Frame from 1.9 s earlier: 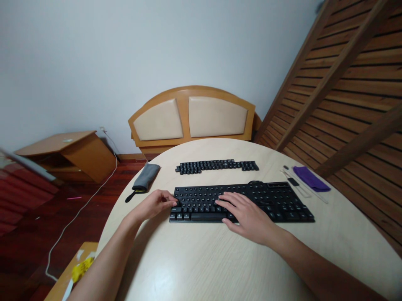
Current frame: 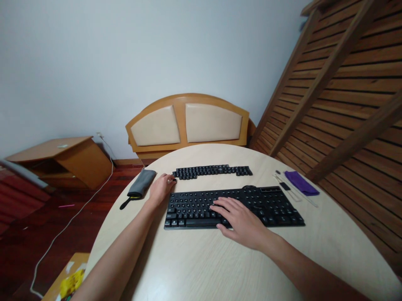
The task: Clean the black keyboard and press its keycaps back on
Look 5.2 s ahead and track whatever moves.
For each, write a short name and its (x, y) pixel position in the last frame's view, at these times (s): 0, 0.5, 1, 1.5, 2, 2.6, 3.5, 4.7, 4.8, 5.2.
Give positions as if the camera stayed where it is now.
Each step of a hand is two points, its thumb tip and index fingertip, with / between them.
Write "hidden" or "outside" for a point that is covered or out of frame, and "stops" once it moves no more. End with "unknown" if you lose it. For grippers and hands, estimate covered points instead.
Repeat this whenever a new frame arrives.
small black keycap: (175, 178) (177, 200) (178, 207) (178, 208) (178, 209) (178, 209) (178, 209) hidden hidden hidden
small black keycap: (195, 176) (195, 176) (195, 176) (195, 176) (195, 176) (195, 176) (195, 176) (195, 176) (195, 178) (204, 191)
left hand: (174, 182)/(174, 181) (175, 202)/(178, 200) (176, 210)/(179, 207) (176, 210)/(181, 209) (178, 209)/(182, 210) (179, 209)/(180, 212) (177, 210)/(179, 212) (191, 218)/(191, 198) (191, 218)/(191, 198) (192, 224)/(198, 204)
right hand: (220, 225)/(210, 209) (220, 225)/(210, 209) (220, 224)/(210, 209) (220, 224)/(210, 208) (220, 224)/(210, 209) (220, 225)/(210, 209) (220, 224)/(210, 209) (196, 180)/(195, 176) (197, 181)/(196, 179) (204, 194)/(203, 195)

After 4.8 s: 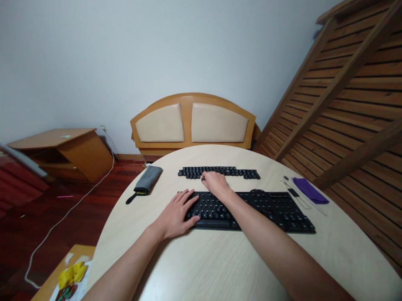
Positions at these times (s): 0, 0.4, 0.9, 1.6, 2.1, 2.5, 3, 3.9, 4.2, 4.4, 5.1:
small black keycap: (203, 178) (214, 192) (214, 205) (213, 208) (214, 208) hidden hidden hidden hidden hidden hidden
small black keycap: (199, 177) (199, 177) (199, 177) (199, 177) (199, 177) (199, 177) (199, 177) (199, 177) (198, 177) (200, 180) (207, 204)
left hand: (199, 218)/(199, 197) (201, 224)/(207, 205) (203, 229)/(208, 213) stops
right hand: (205, 181)/(203, 179) (213, 195)/(211, 196) (214, 207)/(212, 207) (215, 210)/(213, 208) (215, 210)/(214, 208) (214, 206)/(213, 207) (214, 207)/(213, 206) (206, 186)/(203, 181) (200, 181)/(197, 175) (203, 181)/(200, 179) (211, 205)/(207, 205)

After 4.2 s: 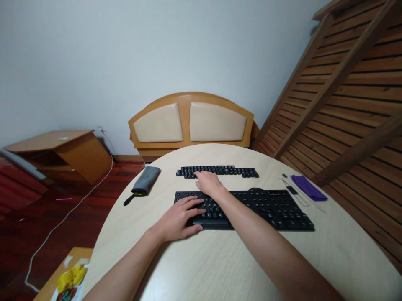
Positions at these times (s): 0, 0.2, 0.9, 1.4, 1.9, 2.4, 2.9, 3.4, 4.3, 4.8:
small black keycap: (196, 176) (198, 180) (206, 204) (206, 207) (205, 208) (205, 208) (206, 208) hidden hidden hidden
small black keycap: (186, 176) (186, 176) (186, 176) (186, 176) (186, 176) (186, 176) (186, 176) (186, 176) (188, 194) (190, 206)
left hand: (202, 230)/(206, 213) (201, 229)/(206, 213) (203, 230)/(204, 211) (202, 230)/(204, 212) (202, 230)/(205, 212) (201, 229)/(205, 213) (202, 230)/(205, 213) (183, 183)/(184, 179) (188, 195)/(189, 193) (189, 208)/(191, 206)
right hand: (198, 181)/(196, 175) (201, 181)/(198, 179) (209, 205)/(206, 204) (208, 208)/(207, 207) (208, 206)/(206, 207) (207, 206)/(206, 208) (207, 207)/(206, 208) (216, 229)/(213, 199) (216, 230)/(214, 203) (216, 231)/(213, 203)

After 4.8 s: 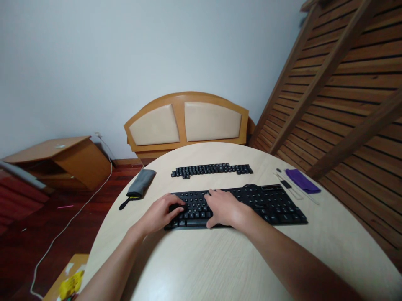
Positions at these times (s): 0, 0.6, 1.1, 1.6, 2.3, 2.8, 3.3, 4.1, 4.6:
left hand: (182, 208)/(185, 206) (183, 211)/(186, 211) (183, 210)/(186, 209) (182, 208)/(186, 207) (184, 209)/(187, 210) (184, 209)/(185, 212) (184, 209)/(185, 212) (182, 195)/(182, 197) (183, 181)/(184, 175)

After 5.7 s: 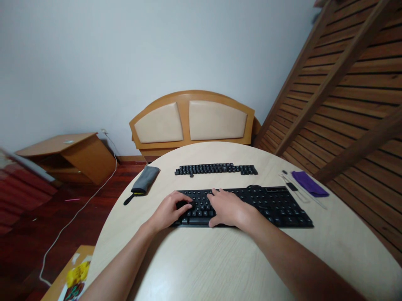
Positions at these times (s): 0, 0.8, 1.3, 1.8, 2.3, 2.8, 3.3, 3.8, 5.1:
small black keycap: (192, 176) (192, 176) (192, 176) (192, 176) (192, 176) (192, 176) (192, 176) (192, 176) (195, 201)
left hand: (191, 206)/(192, 204) (192, 208)/(195, 210) (191, 208)/(194, 211) (191, 208)/(195, 210) (192, 208)/(194, 210) (192, 208)/(194, 209) (192, 210)/(195, 206) (195, 215)/(195, 193) (194, 216)/(196, 194)
right hand: (212, 228)/(209, 197) (212, 228)/(209, 197) (211, 226)/(209, 199) (212, 227)/(209, 199) (212, 227)/(209, 198) (211, 226)/(208, 198) (211, 226)/(208, 199) (200, 185)/(199, 183) (196, 203)/(195, 203)

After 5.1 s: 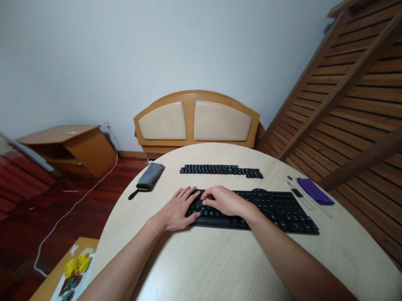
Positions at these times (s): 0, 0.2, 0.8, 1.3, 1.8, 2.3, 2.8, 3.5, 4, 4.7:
black keyboard: (243, 210) (243, 210) (243, 210) (243, 210) (243, 210) (243, 210) (243, 210) (219, 209) (214, 208) (206, 206)
left hand: (200, 215)/(202, 194) (200, 215)/(201, 194) (200, 215)/(201, 194) (199, 214)/(200, 196) (197, 210)/(194, 207) (197, 210)/(194, 207) (197, 210)/(195, 207) (181, 198)/(174, 202) (209, 228)/(210, 197) (209, 221)/(207, 195)
right hand: (203, 202)/(201, 202) (202, 204)/(200, 204) (203, 206)/(202, 206) (203, 207)/(202, 206) (204, 205)/(203, 206) (204, 204)/(202, 204) (205, 204)/(202, 205) (226, 198)/(221, 191) (259, 177)/(255, 174) (250, 176)/(248, 175)

